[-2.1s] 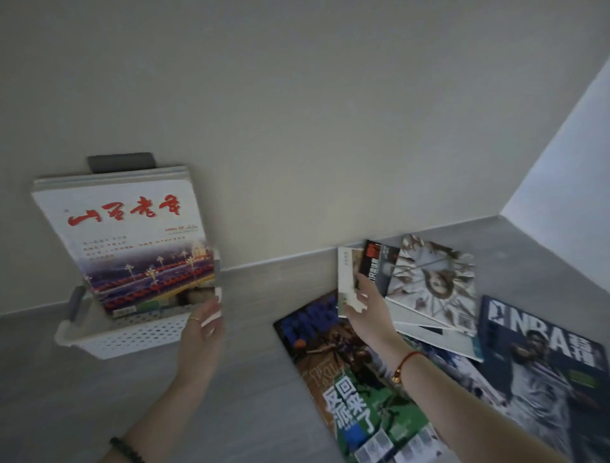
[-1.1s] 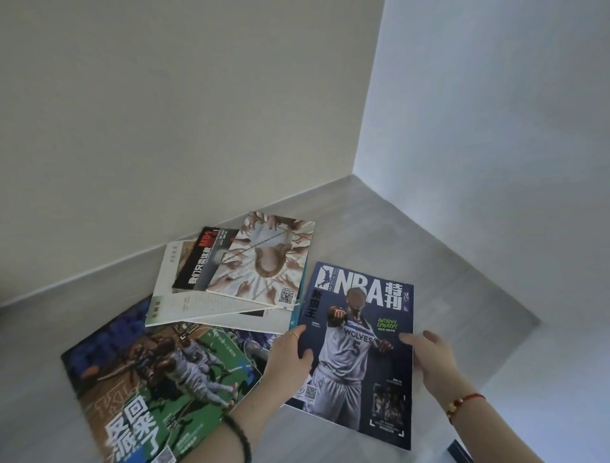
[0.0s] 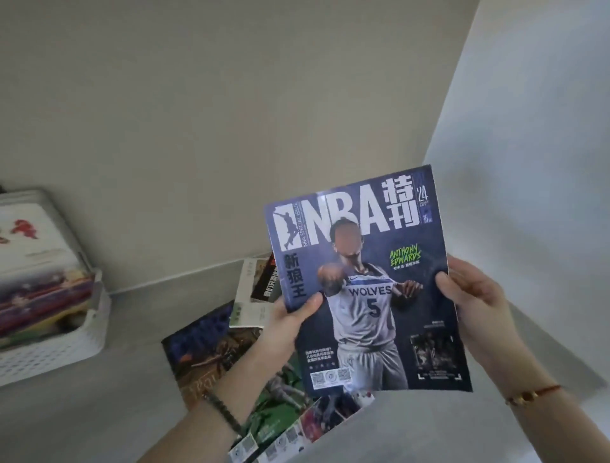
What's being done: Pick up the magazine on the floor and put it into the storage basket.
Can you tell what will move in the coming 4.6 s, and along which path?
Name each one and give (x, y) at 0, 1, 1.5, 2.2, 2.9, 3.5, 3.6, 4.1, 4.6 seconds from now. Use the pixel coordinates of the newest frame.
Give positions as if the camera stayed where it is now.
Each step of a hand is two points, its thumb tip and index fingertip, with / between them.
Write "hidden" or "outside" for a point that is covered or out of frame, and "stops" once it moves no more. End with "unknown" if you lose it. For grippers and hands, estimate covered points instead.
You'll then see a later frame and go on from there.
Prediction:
navy NBA Wolves magazine: (367, 286) outside outside (18, 278) (3, 283) stops
left hand: (321, 300)/(321, 287) outside outside outside (71, 309)/(75, 286) (240, 320)/(244, 305) (242, 319)/(246, 304) (246, 318)/(249, 301) (217, 340)/(222, 320)
right hand: (436, 276)/(427, 260) outside/(3, 211) (31, 238)/(28, 236) (45, 251)/(65, 236) (245, 311)/(260, 279) (336, 320)/(343, 321) (337, 322)/(342, 325) (333, 316)/(344, 328) (337, 326)/(346, 334)

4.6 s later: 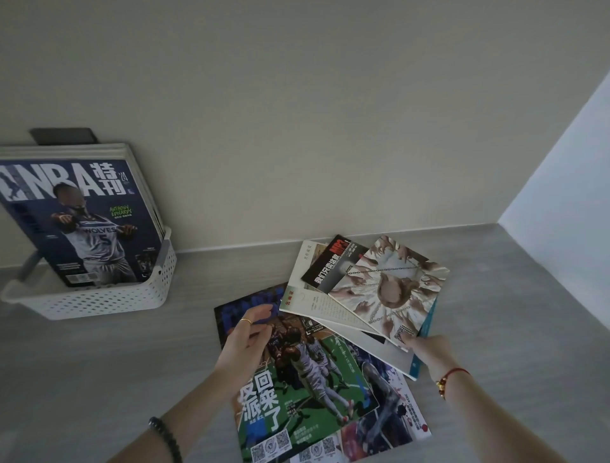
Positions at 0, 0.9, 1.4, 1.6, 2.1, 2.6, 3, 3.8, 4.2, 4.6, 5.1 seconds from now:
navy NBA Wolves magazine: (86, 227) (86, 227) (86, 227) (86, 227) (86, 227) (86, 227) (86, 227) (86, 227) (112, 174) (90, 170) (90, 170)
magazine with girl and reaching hands cover: (391, 289) (414, 284) (153, 316) (91, 292) outside outside (11, 182) (66, 230) (65, 226) (79, 223) (86, 227)
left hand: (268, 325)/(275, 305) (287, 306)/(291, 281) (239, 273)/(239, 284) (135, 252)/(128, 265) (36, 258)/(27, 211) outside outside/(2, 192) (53, 228)/(42, 211) (50, 222)/(39, 212) (61, 220)/(60, 220) (55, 222)/(41, 220)
right hand: (396, 338)/(407, 349) (467, 277)/(454, 270) (239, 194)/(234, 184) (191, 188)/(223, 142) (90, 235)/(60, 243) (7, 246)/(106, 214) (100, 189)/(90, 188) (114, 224)/(148, 208) (114, 220)/(132, 198) (122, 218)/(145, 197) (144, 223)/(171, 209)

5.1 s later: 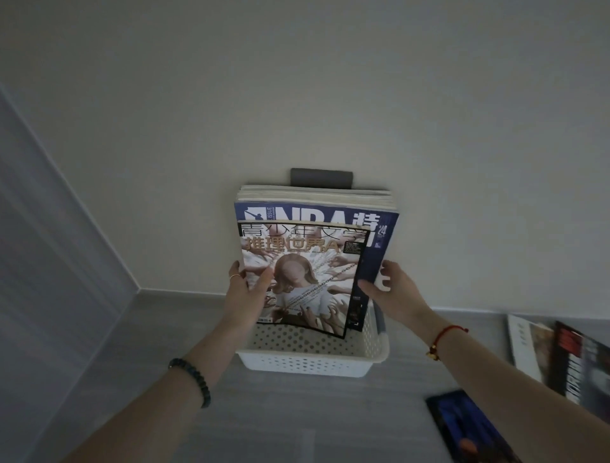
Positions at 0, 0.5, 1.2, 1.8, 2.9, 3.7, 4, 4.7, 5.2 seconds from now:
green and blue NBA magazine: (467, 430) (467, 430) outside outside (305, 257) (307, 272) stops
English magazine with woman cover and black back: (581, 368) (581, 368) (581, 368) (581, 368) (581, 368) (581, 368) (581, 368) (581, 368) (592, 399)
left hand: (271, 267)/(245, 258) (387, 390)/(365, 356) outside outside (239, 267)/(234, 259) (250, 282)/(235, 272) (316, 333)/(306, 322) outside/(554, 441) outside
right hand: (358, 278)/(375, 261) (600, 435)/(597, 396) outside outside (359, 267)/(358, 263) (377, 292)/(406, 262) (512, 379)/(535, 338) outside outside

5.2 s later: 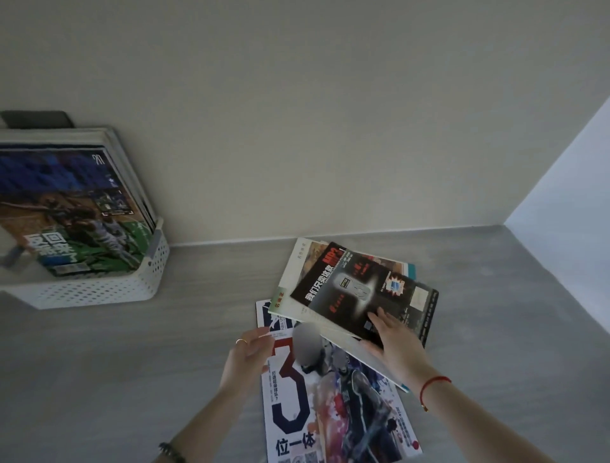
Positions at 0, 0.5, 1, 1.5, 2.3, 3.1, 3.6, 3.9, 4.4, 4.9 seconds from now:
English magazine with woman cover and black back: (364, 294) (314, 293) (171, 252) (63, 189) (88, 223) (67, 223) stops
white magazine with pink cover photo: (300, 282) (300, 282) (300, 282) (300, 282) (300, 282) (300, 282) (346, 291) (347, 299) (314, 299) (178, 248)
left hand: (272, 338)/(271, 329) (249, 303)/(261, 308) (73, 272)/(75, 268) outside (29, 235)/(2, 246) (234, 290)/(230, 282) (281, 312)/(276, 313) (287, 313)/(287, 313) (263, 290)/(271, 293) (86, 276)/(89, 274)
right hand: (359, 334)/(369, 306) (341, 280)/(325, 283) (194, 248)/(198, 251) (83, 185)/(68, 188) (128, 224)/(127, 221) (343, 319)/(355, 299) (345, 348)/(354, 310) (347, 356)/(353, 320) (330, 313)/(329, 314) (206, 241)/(202, 235)

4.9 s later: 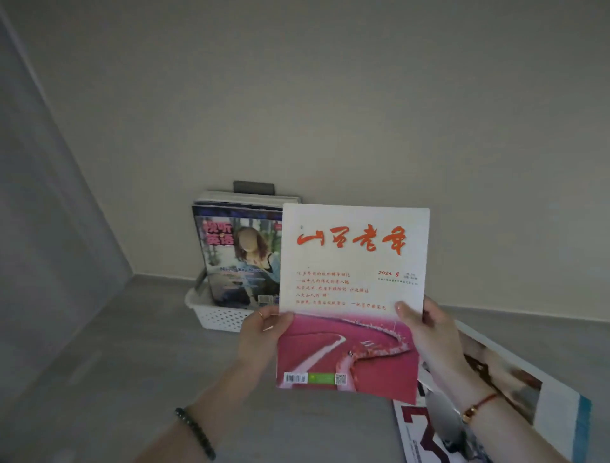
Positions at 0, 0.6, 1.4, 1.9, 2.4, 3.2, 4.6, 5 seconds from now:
white magazine with pink cover photo: (353, 301) (257, 226) (257, 257) (254, 260) (252, 257) (252, 257) (252, 257) hidden
white magazine with green landscape cover: (519, 387) (519, 387) (519, 387) (519, 387) (519, 387) (489, 376) (252, 228) (255, 263)
left hand: (292, 313)/(292, 311) (199, 242)/(197, 237) (217, 238)/(217, 235) (216, 259)/(217, 263) (323, 328)/(326, 327) (432, 411)/(432, 415) (195, 234)/(192, 228) (212, 262)/(202, 257)
right hand: (396, 301)/(395, 295) (288, 232)/(288, 229) (274, 241)/(293, 232) (305, 266)/(331, 248) (449, 395)/(470, 362) (515, 420)/(509, 413) (288, 236)/(291, 244) (291, 262)/(291, 262)

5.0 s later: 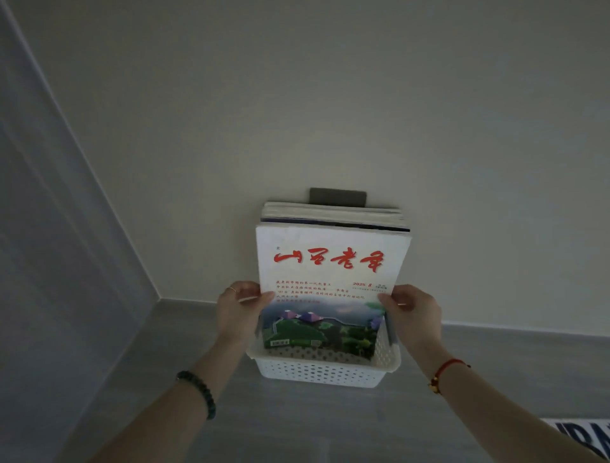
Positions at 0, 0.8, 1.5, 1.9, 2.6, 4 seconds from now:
white NBA magazine with large 3: (583, 434) (583, 434) (583, 434) (583, 434) outside (326, 292)
left hand: (274, 295)/(263, 290) (280, 268)/(277, 260) (422, 392)/(419, 389) outside outside (270, 299)/(255, 286)
right hand: (382, 294)/(383, 295) (371, 266)/(387, 252) outside outside outside (377, 299)/(384, 304)

